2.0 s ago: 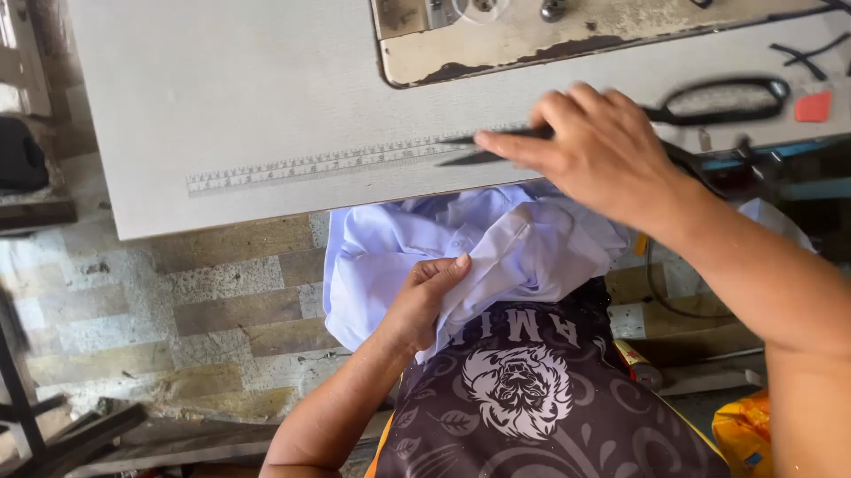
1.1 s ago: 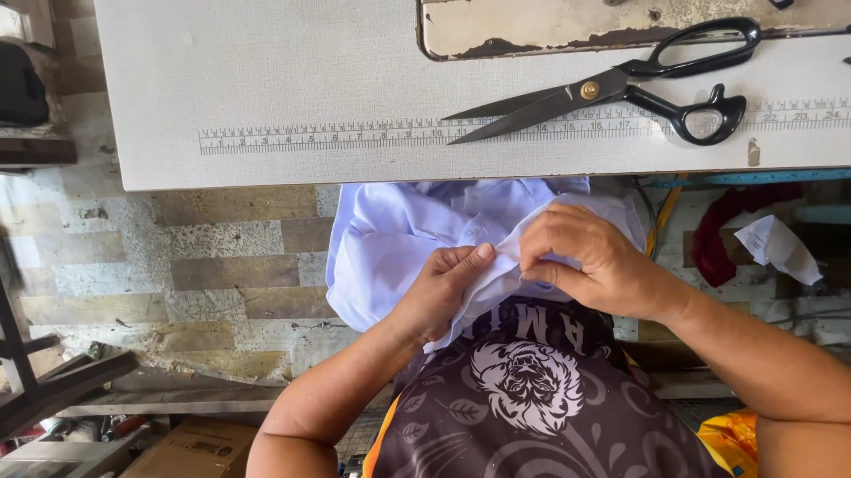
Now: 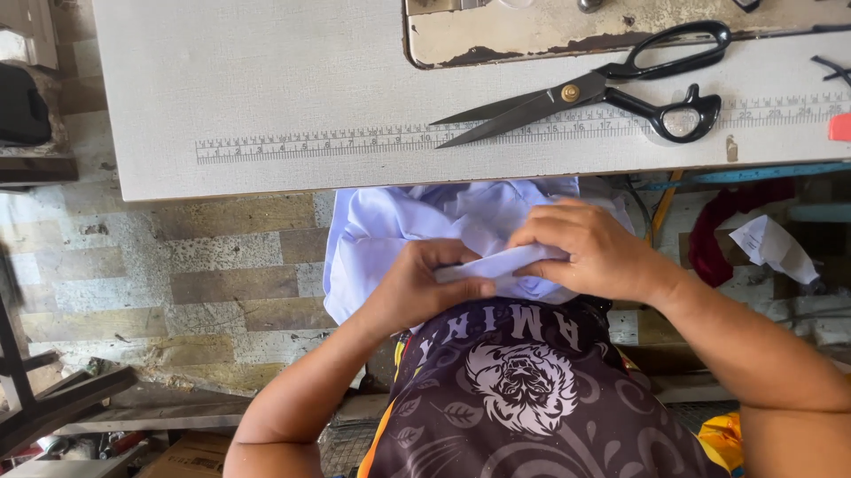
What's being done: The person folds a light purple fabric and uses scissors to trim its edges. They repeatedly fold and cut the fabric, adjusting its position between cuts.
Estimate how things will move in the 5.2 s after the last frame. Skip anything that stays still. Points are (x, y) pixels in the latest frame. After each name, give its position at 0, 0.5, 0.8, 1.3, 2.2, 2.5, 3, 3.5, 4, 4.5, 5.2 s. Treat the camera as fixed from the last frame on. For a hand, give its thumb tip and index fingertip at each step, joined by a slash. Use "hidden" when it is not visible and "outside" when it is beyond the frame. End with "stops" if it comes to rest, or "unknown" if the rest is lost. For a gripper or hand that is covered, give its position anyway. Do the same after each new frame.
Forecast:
left hand: (491, 296)/(484, 279) (473, 281)/(477, 283) (478, 279)/(489, 282) (489, 268)/(485, 281) (498, 269)/(486, 286) (500, 284)/(488, 302) (486, 274)/(492, 228) (501, 276)/(491, 193) (505, 286)/(493, 196) (483, 266)/(493, 203) (485, 270)/(492, 194)
right hand: (514, 273)/(512, 247) (530, 289)/(527, 279) (517, 267)/(511, 275) (511, 257)/(518, 271) (510, 256)/(518, 263) (537, 232)/(547, 238) (578, 231)/(560, 228) (571, 233)/(573, 212) (514, 262)/(517, 267) (533, 263)/(533, 260) (525, 277)/(520, 281)

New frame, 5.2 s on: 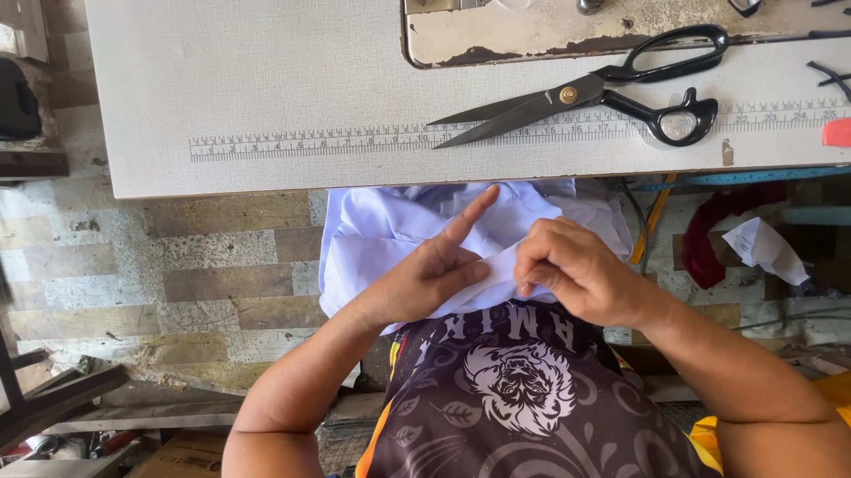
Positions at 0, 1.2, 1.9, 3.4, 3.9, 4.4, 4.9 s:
left hand: (480, 269)/(487, 193) (492, 291)/(506, 204) (484, 280)/(484, 287) (503, 257)/(488, 194) (514, 283)/(505, 205) (511, 261)/(511, 213) (500, 264)/(493, 261)
right hand: (520, 277)/(515, 282) (512, 262)/(514, 258) (513, 305)/(518, 286) (550, 252)/(554, 244) (524, 248)/(521, 247) (519, 259)/(521, 249) (518, 263)/(522, 274)

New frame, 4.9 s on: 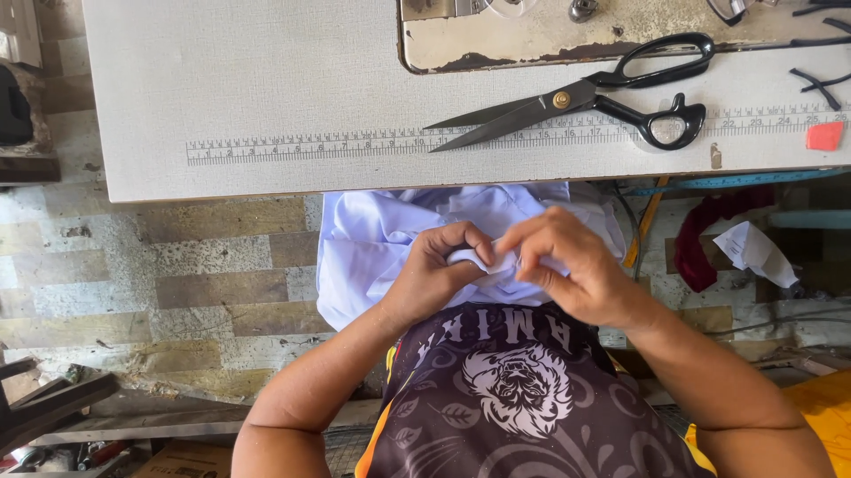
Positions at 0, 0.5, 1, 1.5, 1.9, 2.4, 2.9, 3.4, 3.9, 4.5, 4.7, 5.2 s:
light purple fabric garment: (449, 239) (456, 234) (459, 235) (458, 235) (458, 236) (465, 242) (497, 256) (449, 237) stops
left hand: (496, 266)/(489, 263) (484, 273)/(489, 266) (485, 284)/(484, 285) (495, 292)/(493, 300) (488, 289)/(479, 297) (470, 268)/(470, 273) (477, 241)/(473, 276) (514, 272)/(499, 256) (514, 295)/(513, 253) (510, 271)/(508, 262) stops
right hand: (513, 264)/(518, 275) (512, 273)/(509, 256) (536, 275)/(526, 275) (509, 268)/(514, 280) (530, 269)/(526, 274) (525, 296)/(533, 248) (690, 214)/(689, 203) (508, 253)/(505, 253) (532, 241)/(509, 224) (530, 260)/(534, 243) (525, 261)/(527, 255) (542, 243)/(541, 250)

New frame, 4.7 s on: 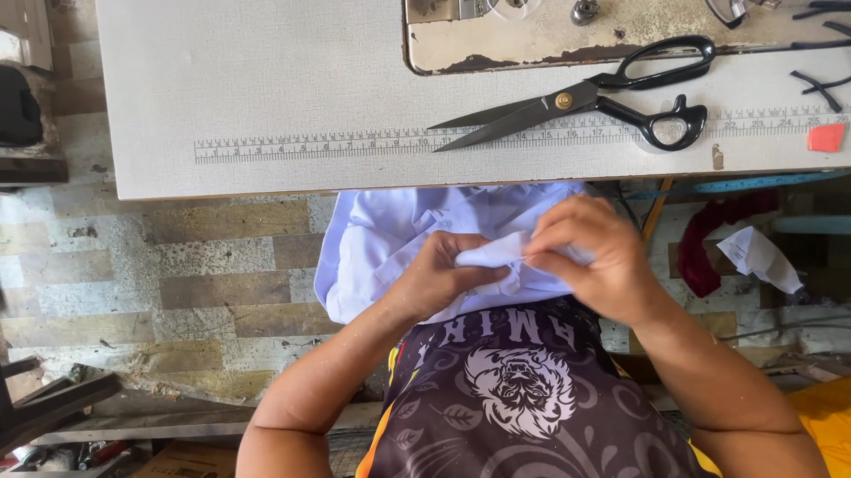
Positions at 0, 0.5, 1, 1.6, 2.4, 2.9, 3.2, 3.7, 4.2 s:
left hand: (506, 275)/(507, 264) (507, 274)/(511, 263) (505, 272)/(514, 261) (495, 284)/(483, 253) (487, 301)/(476, 312) (476, 289)/(466, 298) (482, 294)/(472, 299) (458, 255)/(462, 262) (475, 253)/(467, 291)
right hand: (526, 258)/(528, 253) (543, 242)/(542, 248) (533, 274)/(534, 293) (512, 265)/(513, 260) (499, 277)/(502, 285) (521, 262)/(514, 268) (499, 275)/(492, 275) (529, 281)/(526, 256) (546, 249)/(549, 241)

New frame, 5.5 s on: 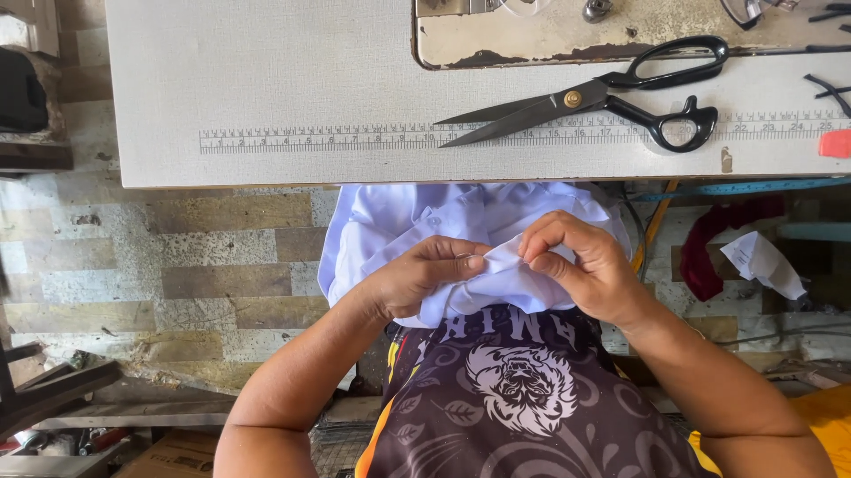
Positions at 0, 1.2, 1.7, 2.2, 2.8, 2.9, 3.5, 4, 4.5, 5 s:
black tailor's scissors: (580, 98) (580, 98) (580, 98) (580, 98) (595, 108) (671, 177) (612, 322) (600, 323) (602, 323) (618, 320)
light purple fabric garment: (463, 234) (481, 257) (338, 286) (519, 244) (470, 242) (465, 238) (478, 243) (486, 242) stops
left hand: (479, 265)/(500, 266) (411, 245)/(422, 241) (306, 258)/(308, 218) (465, 284)/(464, 263) (475, 260)/(486, 273) (500, 263)/(503, 258) (510, 282)/(502, 283) (524, 301)/(516, 297) (521, 294)/(512, 286) (518, 299)/(512, 288)
right hand: (532, 256)/(527, 262) (594, 285)/(575, 259) (544, 286)/(528, 272) (750, 201)/(735, 169) (565, 97)/(533, 99) (641, 154)/(621, 132) (570, 305)/(581, 303) (555, 302)/(550, 294) (558, 307)/(555, 297) (572, 298)/(564, 291)

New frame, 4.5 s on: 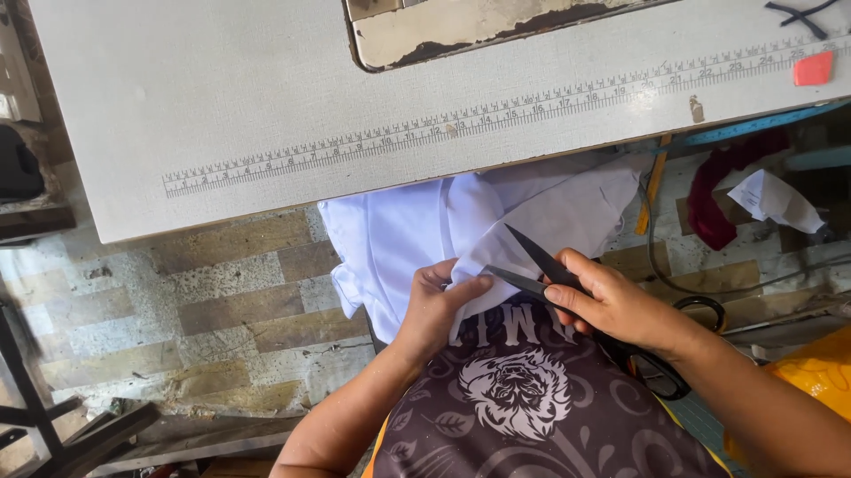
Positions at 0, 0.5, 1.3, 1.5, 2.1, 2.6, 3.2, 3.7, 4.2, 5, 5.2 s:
black tailor's scissors: (588, 303) (601, 298) (592, 298) (602, 299) (605, 299) (598, 301) (624, 307) (618, 307) (616, 307) (644, 311) (634, 304)
light purple fabric garment: (459, 239) (463, 235) (465, 226) (466, 232) (469, 231) (475, 233) (482, 232) (481, 235) (475, 234) (478, 227) (482, 229)
left hand: (502, 286)/(493, 278) (500, 291)/(494, 280) (497, 286)/(485, 262) (512, 285)/(505, 274) (501, 288)/(504, 269) (505, 283)/(506, 271) (532, 281)/(529, 278) (516, 286)/(519, 279) (497, 285)/(503, 279) (530, 269)/(534, 255) (531, 271)/(534, 260)
right hand: (545, 291)/(543, 281) (556, 280)/(549, 274) (547, 291)/(542, 282) (554, 287)/(549, 280) (559, 283)/(553, 278) (552, 284)/(542, 275) (572, 292)/(568, 283) (572, 286)/(564, 277) (571, 290)/(563, 279) (596, 300)/(602, 295) (583, 293)/(585, 288)

